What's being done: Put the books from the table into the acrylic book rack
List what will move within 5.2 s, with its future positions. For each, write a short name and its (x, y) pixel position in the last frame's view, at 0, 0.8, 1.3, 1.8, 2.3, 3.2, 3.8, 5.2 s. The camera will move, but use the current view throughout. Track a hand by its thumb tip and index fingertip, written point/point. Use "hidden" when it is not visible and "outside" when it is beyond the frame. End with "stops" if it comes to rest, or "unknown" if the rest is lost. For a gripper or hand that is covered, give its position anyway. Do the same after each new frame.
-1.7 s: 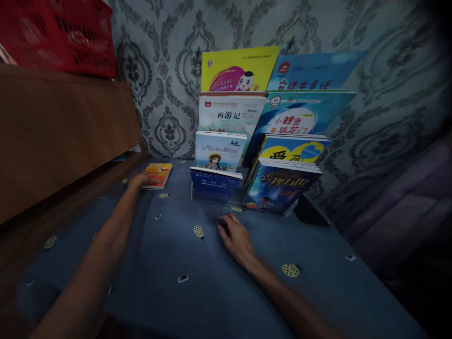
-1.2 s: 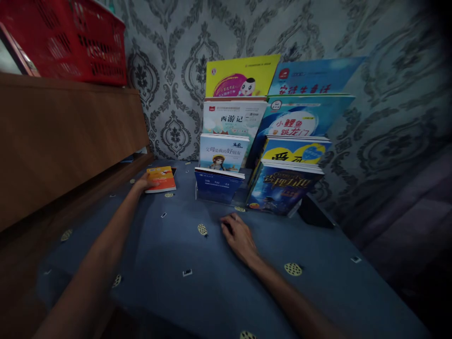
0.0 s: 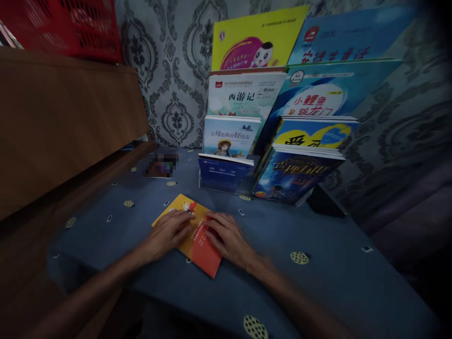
orange illustrated book: (193, 233) (193, 232) (194, 231) (192, 230) (202, 224) (203, 243) (202, 245) (205, 240)
left hand: (193, 229)/(197, 223) (185, 202)/(188, 194) (187, 203)/(190, 195) (185, 262)/(197, 230) (194, 240)/(193, 232) (189, 211)/(186, 225) (194, 210)/(196, 210) (220, 300)/(241, 295)
right hand: (208, 230)/(200, 226) (180, 236)/(181, 212) (206, 242)/(205, 215) (205, 241)/(205, 217) (228, 220)/(211, 224) (229, 226)/(224, 230) (201, 233)/(196, 224) (222, 225)/(214, 214)

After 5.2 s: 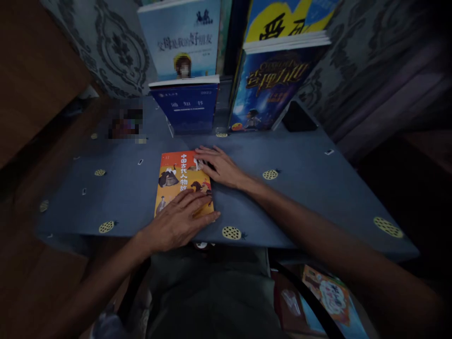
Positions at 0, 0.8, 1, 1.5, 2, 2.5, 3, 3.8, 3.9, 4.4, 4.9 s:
orange illustrated book: (184, 184) (187, 187) (187, 187) (183, 188) (184, 187) (185, 183) (174, 184) (173, 184) (171, 184) (177, 186) (174, 181)
left hand: (204, 224)/(220, 215) (162, 202)/(161, 181) (163, 201)/(160, 181) (166, 201)/(163, 178) (160, 183)/(159, 175) (164, 181)/(162, 173) unknown
right hand: (199, 166)/(191, 159) (168, 168)/(162, 157) (176, 169)/(172, 159) (197, 200)/(192, 182) (200, 199)/(195, 181) (200, 195)/(197, 173) (204, 170)/(199, 159) (205, 168)/(199, 160) (206, 166)/(199, 158) (211, 160)/(203, 150) (215, 160)/(205, 153)

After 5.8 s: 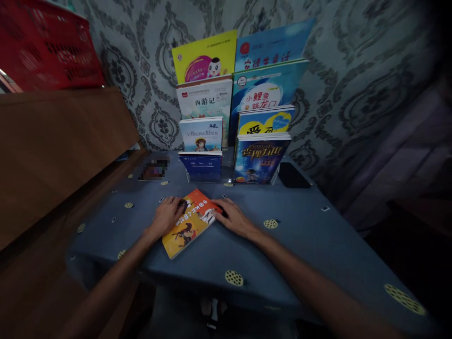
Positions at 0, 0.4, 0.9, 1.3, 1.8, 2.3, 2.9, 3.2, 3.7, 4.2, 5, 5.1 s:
orange illustrated book: (188, 222) (187, 225) (190, 226) (193, 223) (193, 221) (185, 219) (185, 219) (187, 219) (189, 218) (189, 218) (185, 212) (185, 211)
left hand: (183, 205)/(183, 203) (190, 200)/(183, 204) (189, 199)/(189, 204) (184, 197)/(189, 201) (183, 197)/(188, 200) (191, 194)/(187, 201) (210, 226)/(209, 216) (210, 224)/(208, 216) (208, 223)/(208, 215) (211, 228)/(209, 217) (182, 250)/(185, 227) (186, 248)/(190, 227)
right hand: (212, 212)/(207, 202) (213, 213)/(207, 204) (212, 205)/(216, 193) (215, 204)/(212, 205) (211, 211)/(210, 206) (211, 209)/(214, 209) (220, 207)/(220, 212) (224, 195)/(217, 199) (221, 196)/(214, 204) (216, 213)/(213, 217) (211, 197)/(201, 199) (210, 201)/(198, 198)

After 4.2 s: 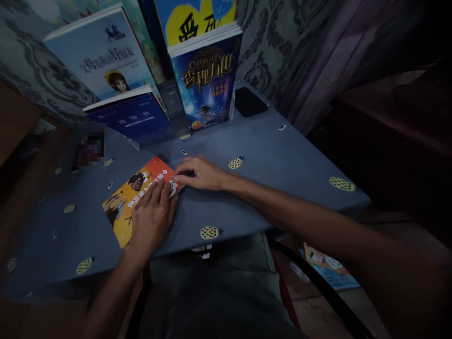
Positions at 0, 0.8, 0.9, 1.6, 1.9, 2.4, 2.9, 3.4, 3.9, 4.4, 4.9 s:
orange illustrated book: (143, 198) (141, 191) (140, 190) (142, 187) (141, 188) (141, 190) (142, 194) (148, 186) (135, 175) (128, 178) (104, 143)
left hand: (174, 196)/(170, 184) (149, 234)/(145, 208) (153, 230)/(150, 206) (154, 220)/(157, 203) (153, 221)/(157, 207) (125, 195)/(126, 182) (120, 181)/(117, 171) (128, 174)/(125, 167) (100, 178)/(108, 161) (101, 188)/(107, 174) (89, 154)/(88, 144)
right hand: (174, 178)/(174, 183) (167, 161)/(158, 167) (168, 165)/(153, 168) (154, 193)/(143, 198) (154, 202)/(147, 212) (152, 235)/(164, 234) (158, 200)/(155, 187) (161, 174)/(163, 166) (160, 171)/(153, 158) (160, 180)/(149, 170) (146, 141)/(133, 130)

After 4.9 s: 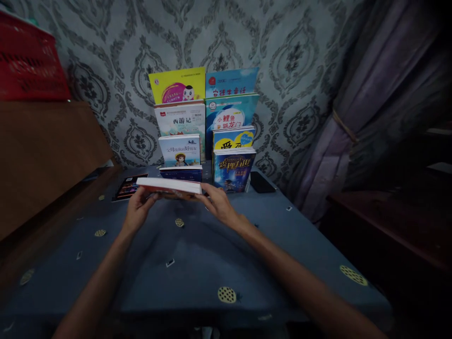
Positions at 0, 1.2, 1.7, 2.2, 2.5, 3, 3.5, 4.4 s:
orange illustrated book: (170, 189) (181, 168) (183, 174) stops
left hand: (161, 194)/(158, 187) (170, 172)/(167, 165) (171, 178)/(169, 172) (170, 178)/(171, 172) (168, 180)/(162, 165) (168, 170)/(165, 155) (168, 170)/(162, 155) (167, 171)/(165, 159)
right hand: (196, 195)/(189, 187) (200, 172)/(196, 165) (200, 176)/(195, 169) (202, 177)/(198, 170) (201, 176)/(198, 163) stops

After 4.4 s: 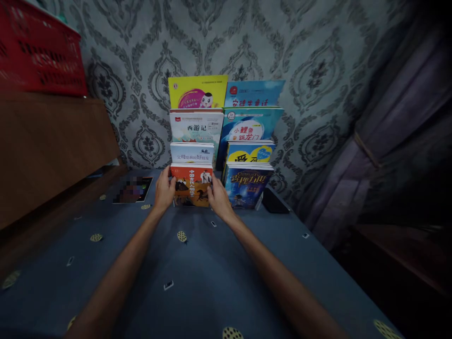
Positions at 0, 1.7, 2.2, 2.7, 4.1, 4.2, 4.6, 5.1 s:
black book with colorful pictures: (133, 189) (133, 189) (133, 189) (133, 189) (136, 191) (140, 194) (149, 229) (166, 257)
right hand: (209, 186)/(207, 171) (211, 187)/(202, 175) (210, 187)/(201, 174) (208, 188)/(201, 178) (189, 218)/(181, 214) (189, 218)/(181, 215) (187, 217)/(179, 214) (174, 241)/(168, 231)

